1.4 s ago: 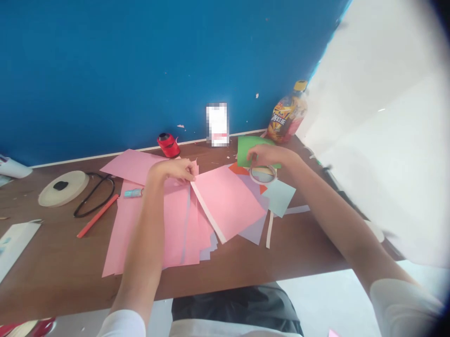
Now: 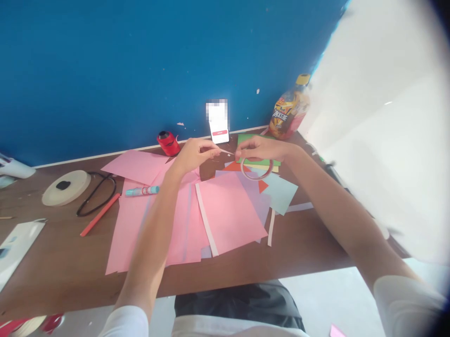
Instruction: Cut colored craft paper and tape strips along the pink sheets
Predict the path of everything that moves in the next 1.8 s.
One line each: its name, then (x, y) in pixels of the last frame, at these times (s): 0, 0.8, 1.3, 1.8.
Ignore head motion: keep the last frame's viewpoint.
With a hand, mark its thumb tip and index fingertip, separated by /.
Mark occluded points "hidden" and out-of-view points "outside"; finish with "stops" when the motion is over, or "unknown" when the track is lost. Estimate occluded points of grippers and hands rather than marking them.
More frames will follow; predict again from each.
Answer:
pink paper sheet with white tape edging: (231, 213) (240, 220) (247, 199) (253, 200)
thin roll of double-sided tape: (257, 166) (259, 154) (262, 151) (263, 154)
left hand: (223, 152)/(222, 156) (239, 186)/(229, 169) (220, 182)/(216, 181) (225, 187)/(224, 182)
right hand: (236, 159)/(243, 157) (241, 146)/(247, 143) (245, 148)/(249, 146) (246, 151)/(248, 151)

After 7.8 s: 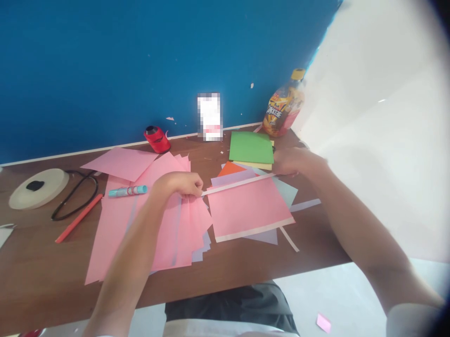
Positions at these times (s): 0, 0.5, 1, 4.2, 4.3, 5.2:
pink paper sheet with white tape edging: (248, 207) (248, 207) (248, 207) (245, 188) (242, 187) (231, 178)

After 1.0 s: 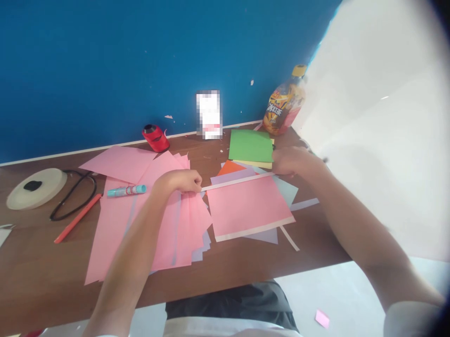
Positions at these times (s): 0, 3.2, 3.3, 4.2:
pink paper sheet with white tape edging: (249, 206) (245, 187) (242, 186) (232, 177)
right hand: (283, 176)/(282, 175) (279, 156)/(287, 158) unknown

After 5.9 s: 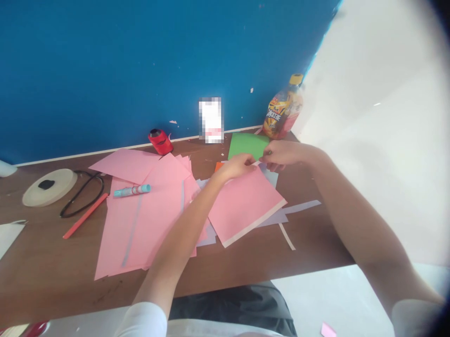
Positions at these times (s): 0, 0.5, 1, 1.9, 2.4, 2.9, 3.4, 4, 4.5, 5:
pink paper sheet with white tape edging: (245, 203) (242, 208) (235, 203) (234, 193) (230, 194) (229, 197) (234, 195) (234, 200) (245, 191) (260, 182)
thin roll of double-sided tape: (275, 163) (278, 173) (274, 174) (263, 160) (267, 154) (277, 149) (269, 150) (283, 156) (289, 162) (289, 162)
left hand: (256, 168)/(255, 169) (255, 176)/(263, 165) (249, 176)/(256, 167) (249, 158)/(242, 164) (250, 161)/(246, 166) (252, 164)/(248, 169) (249, 157)/(248, 162) (233, 181)/(239, 175) (237, 170)/(235, 170) (227, 170)/(224, 171)
right hand: (255, 165)/(266, 166) (260, 159)/(264, 161) (257, 178)/(259, 176) (247, 160)/(251, 161) (251, 160)/(251, 165) (259, 145)/(257, 148) (256, 146)/(250, 141) (270, 147)/(271, 147) (250, 161)/(252, 164) (241, 154)/(237, 146)

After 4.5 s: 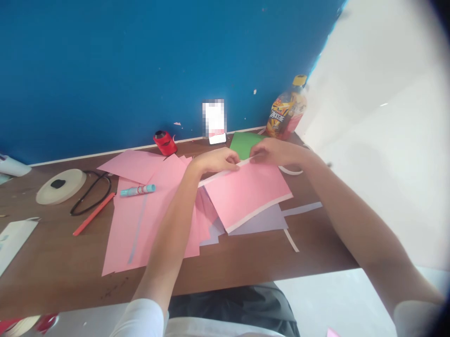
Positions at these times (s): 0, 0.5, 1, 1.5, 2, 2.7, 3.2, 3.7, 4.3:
pink paper sheet with white tape edging: (247, 192) (262, 183) (266, 189) (273, 181) (268, 179) (260, 185) (259, 185) (260, 184) (264, 183)
left hand: (239, 171)/(237, 171) (229, 171)/(226, 172) (232, 164)/(229, 167) (240, 150)/(242, 152) (242, 151)/(244, 149) (242, 146)/(237, 148) (239, 145)/(237, 150) (239, 147)/(235, 153) (235, 151)/(230, 154)
right hand: (252, 162)/(255, 165) (244, 155)/(240, 147) (236, 163)/(240, 168) (242, 150)/(249, 154) (242, 150)/(249, 151) (239, 147)/(244, 153) (240, 149)/(243, 154) (241, 150)/(243, 153) (244, 153)/(245, 157)

